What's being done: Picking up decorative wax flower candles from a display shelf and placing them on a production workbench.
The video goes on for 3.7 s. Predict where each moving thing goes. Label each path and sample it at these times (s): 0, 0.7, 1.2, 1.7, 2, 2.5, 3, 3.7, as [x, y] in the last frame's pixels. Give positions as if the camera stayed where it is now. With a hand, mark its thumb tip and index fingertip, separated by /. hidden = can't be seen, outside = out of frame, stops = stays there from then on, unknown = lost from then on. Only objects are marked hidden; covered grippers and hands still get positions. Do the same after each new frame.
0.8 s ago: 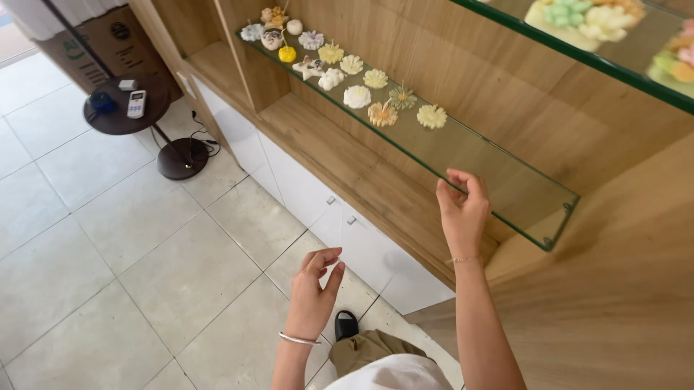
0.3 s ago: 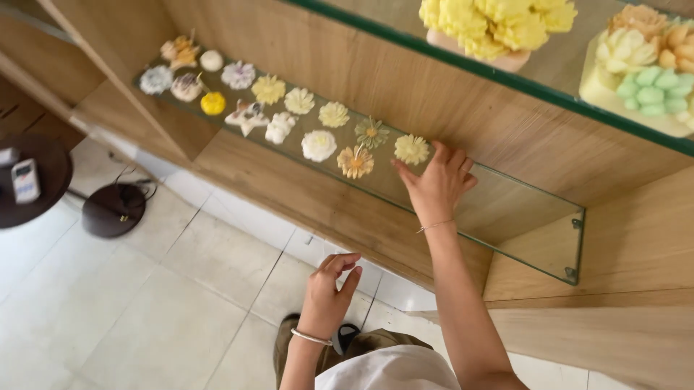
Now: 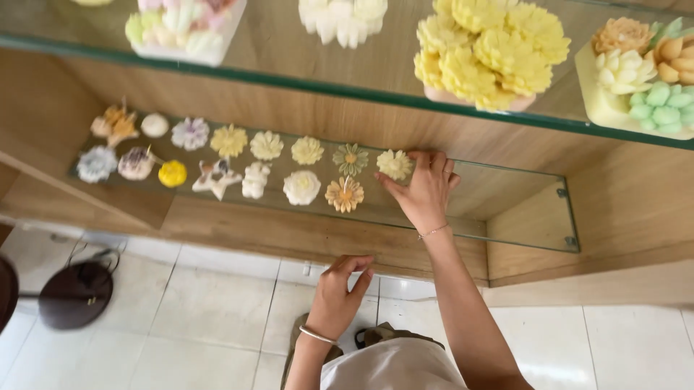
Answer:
cream daisy-shaped wax candle: [395, 165] [429, 254] [508, 375] outside outside outside outside outside
left hand: [370, 273]/[369, 260] [391, 240]/[417, 240] [488, 364]/[508, 346] outside outside outside outside outside
right hand: [380, 176]/[413, 157] [410, 269]/[457, 239] outside/[544, 357] outside outside outside outside outside

